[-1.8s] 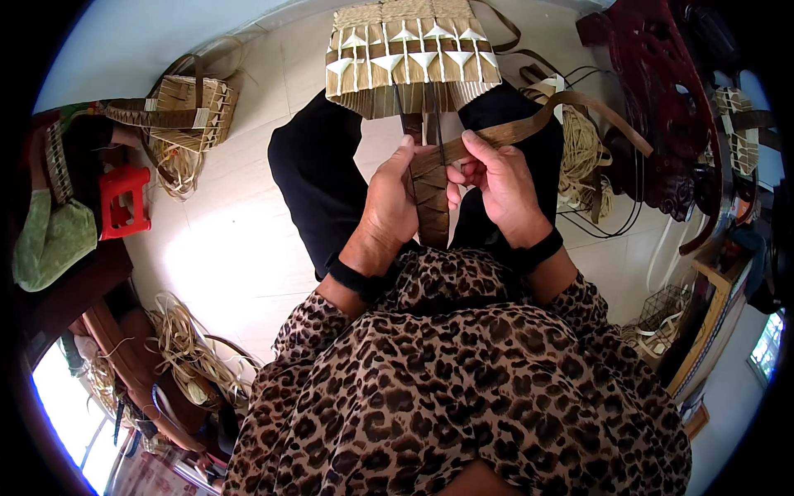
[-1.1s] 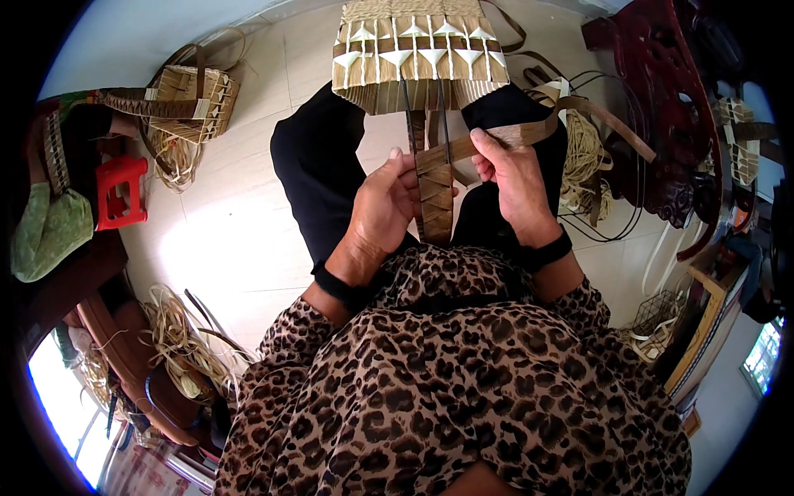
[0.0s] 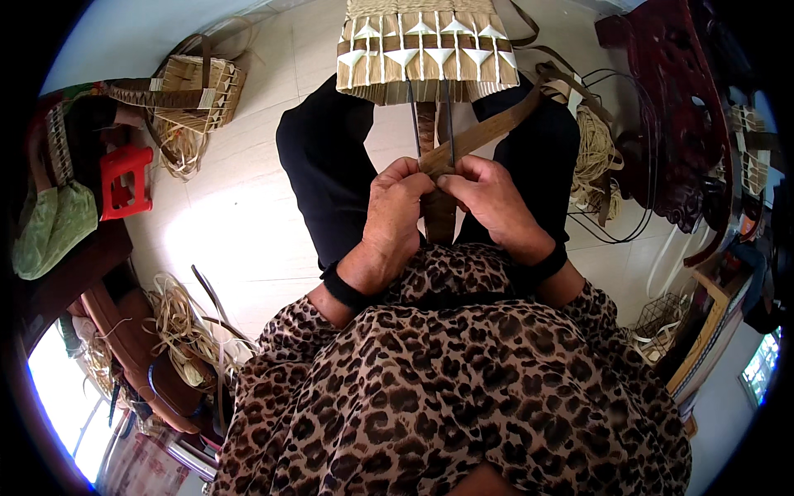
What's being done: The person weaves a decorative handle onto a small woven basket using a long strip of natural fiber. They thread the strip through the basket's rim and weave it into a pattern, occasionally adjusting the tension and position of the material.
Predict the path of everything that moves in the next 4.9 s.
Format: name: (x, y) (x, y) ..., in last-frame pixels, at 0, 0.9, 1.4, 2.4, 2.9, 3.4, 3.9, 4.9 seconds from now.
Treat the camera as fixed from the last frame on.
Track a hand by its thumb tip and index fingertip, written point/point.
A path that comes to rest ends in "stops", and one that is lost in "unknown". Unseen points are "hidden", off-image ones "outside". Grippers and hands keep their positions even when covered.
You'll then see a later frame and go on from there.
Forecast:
long brown fiber strip: (519, 113) (515, 133) (523, 136) (527, 137) (529, 142) (533, 134) (501, 120) (496, 70)
left hand: (430, 176)/(429, 175) (421, 169)/(429, 176) (419, 155)/(443, 161) (446, 164)/(461, 161) (450, 176)/(455, 160) (442, 155)/(454, 157) (442, 162)/(447, 149) (430, 117)/(448, 107)
right hand: (443, 181)/(447, 187) (473, 144)/(456, 157) (478, 147)/(473, 170) (484, 150)/(476, 168) (485, 153)/(475, 171) (484, 150)/(482, 157) (444, 154)/(450, 148) (444, 149)/(445, 140)

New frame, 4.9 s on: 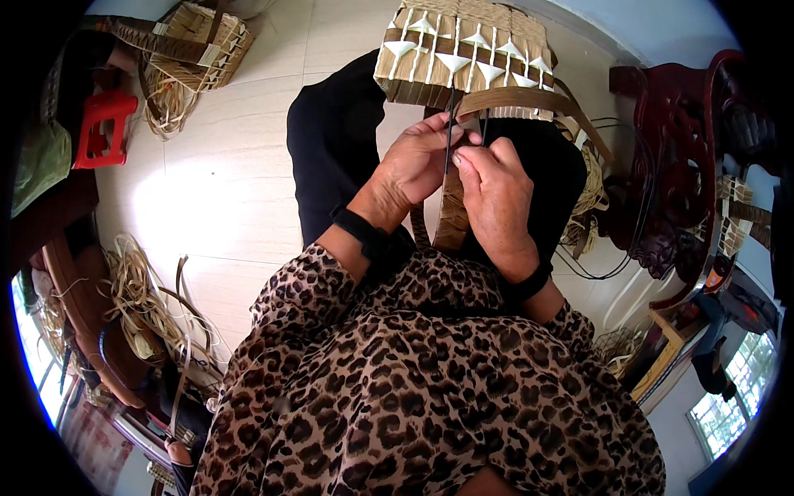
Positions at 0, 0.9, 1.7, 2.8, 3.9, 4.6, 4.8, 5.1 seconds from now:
long brown fiber strip: (527, 98) (491, 106) (485, 110) (309, 142) (555, 93) (414, 68) (390, 88) (399, 74)
left hand: (451, 126)/(469, 119) (388, 132)/(411, 130) (381, 131)/(406, 134) (177, 65)/(193, 53) (452, 139)/(473, 143) (463, 148)/(471, 145) (458, 148)/(462, 147) (464, 154)/(459, 156)
right hand: (461, 161)/(465, 152) (478, 155)/(466, 168) (463, 175)/(461, 192) (419, 163)/(423, 156) (504, 153)/(501, 164) (477, 128)/(485, 120) (469, 134)/(474, 123) (476, 133)/(481, 110)

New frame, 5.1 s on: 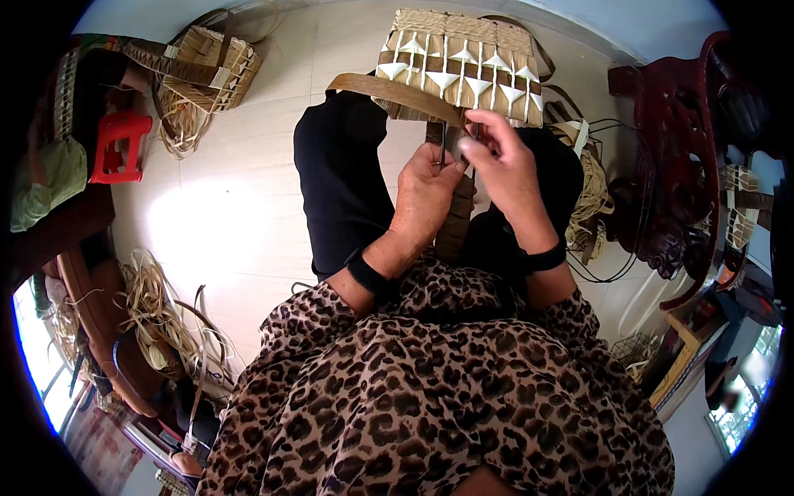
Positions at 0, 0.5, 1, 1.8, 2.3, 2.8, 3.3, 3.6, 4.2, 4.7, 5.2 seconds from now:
long brown fiber strip: (391, 91) (395, 92) (549, 176) (535, 158) (543, 167) (551, 171) (552, 163) (543, 114) (475, 39) (453, 60) (479, 118)
left hand: (459, 163)/(454, 165) (460, 158)/(454, 163) (457, 159)/(462, 158) (466, 161)/(470, 158) (465, 182)/(475, 171) (466, 173)/(476, 176) (464, 167)/(474, 172) (472, 166)/(481, 168) (451, 158)/(467, 139) (456, 164)/(470, 131) (423, 142)/(420, 122)
right hand: (468, 142)/(471, 119) (479, 127)/(462, 123) (629, 164)/(607, 149) (494, 156)/(476, 168) (502, 155)/(493, 165) (505, 157)/(503, 172) (498, 152)/(503, 164) (467, 151)/(476, 155) (478, 142)/(485, 147) (477, 156)/(481, 140) (480, 155)/(485, 136)

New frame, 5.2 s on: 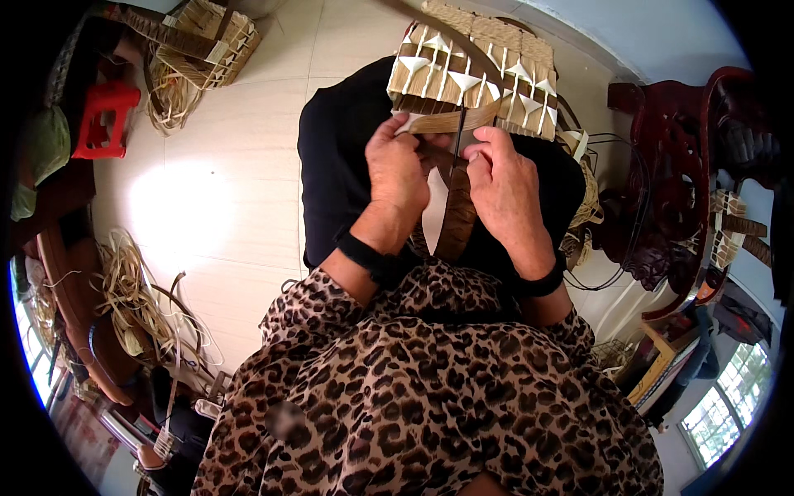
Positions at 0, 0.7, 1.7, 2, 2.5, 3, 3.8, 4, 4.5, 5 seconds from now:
long brown fiber strip: (478, 117) (297, 112) (478, 121) (478, 195) (490, 131) (493, 167) (392, 116) (399, 118) (513, 139) (582, 159)
left hand: (419, 135)/(416, 116) (255, 84)/(253, 56) (418, 124)/(437, 119) (457, 137)/(486, 161) (458, 144)/(485, 160) (465, 137)/(482, 145) (469, 148)/(473, 144) (472, 151)/(477, 148) (468, 139)/(476, 147) (476, 145)/(478, 150)
right hand: (477, 154)/(484, 135) (475, 163)/(480, 140) (479, 137)/(475, 152) (500, 129)/(494, 147) (506, 142)/(510, 165) (515, 136)/(509, 140) (492, 134)/(494, 126) (496, 140)/(483, 134) (525, 152)/(518, 145) (642, 173)/(623, 163)

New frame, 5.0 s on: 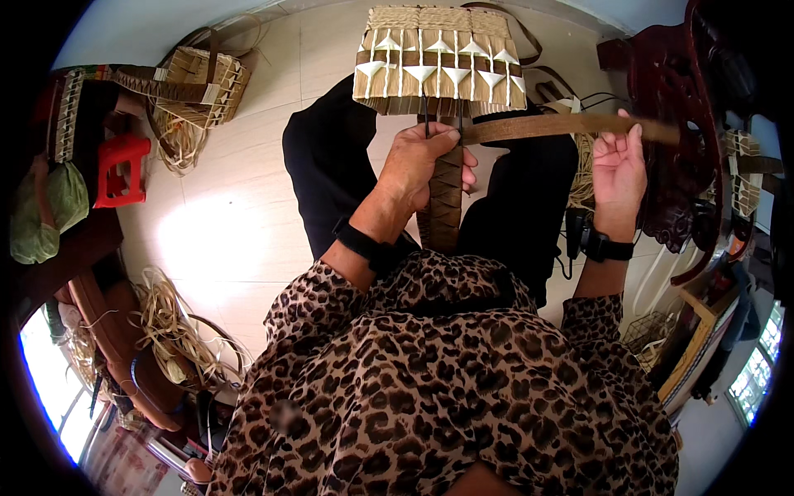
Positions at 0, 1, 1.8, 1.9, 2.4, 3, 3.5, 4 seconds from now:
long brown fiber strip: (571, 124) (554, 121) (561, 59) (562, 59) (396, 64) (379, 82) (370, 80) (401, 80)
left hand: (454, 132)/(458, 136) (456, 143)/(468, 134) (435, 125)/(452, 121) (427, 123)/(445, 116) (428, 123)/(440, 100) (433, 134)/(438, 112) (441, 127)/(448, 118) (421, 119)/(426, 108)
right hand: (635, 126)/(614, 119) (496, 120)/(493, 136) (450, 115)/(458, 118) (450, 114)/(458, 118) (448, 125)/(447, 118) (444, 134)/(444, 116) (449, 135)/(446, 108) (448, 136)/(452, 121)

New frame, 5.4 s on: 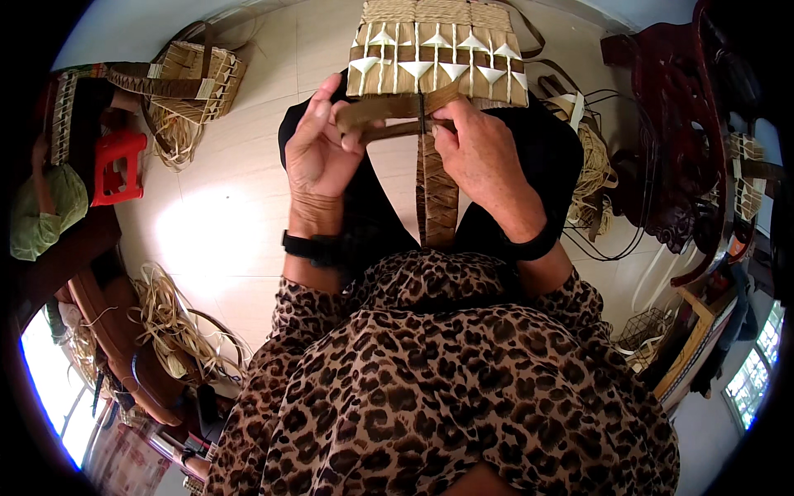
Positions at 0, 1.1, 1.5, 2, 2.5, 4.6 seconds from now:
long brown fiber strip: (360, 113) (309, 70) (340, 101) (348, 108) (346, 111) (553, 112)
left hand: (333, 110)/(346, 78) (254, 62)/(232, 40) (280, 122)/(265, 112) (405, 111)/(418, 116) (402, 113)/(412, 124) (416, 110)/(433, 116)
right hand: (441, 129)/(447, 118) (447, 133)/(449, 108) (454, 128)/(454, 89) (456, 123)/(461, 94) (447, 129)/(448, 144) (483, 114)/(479, 122)

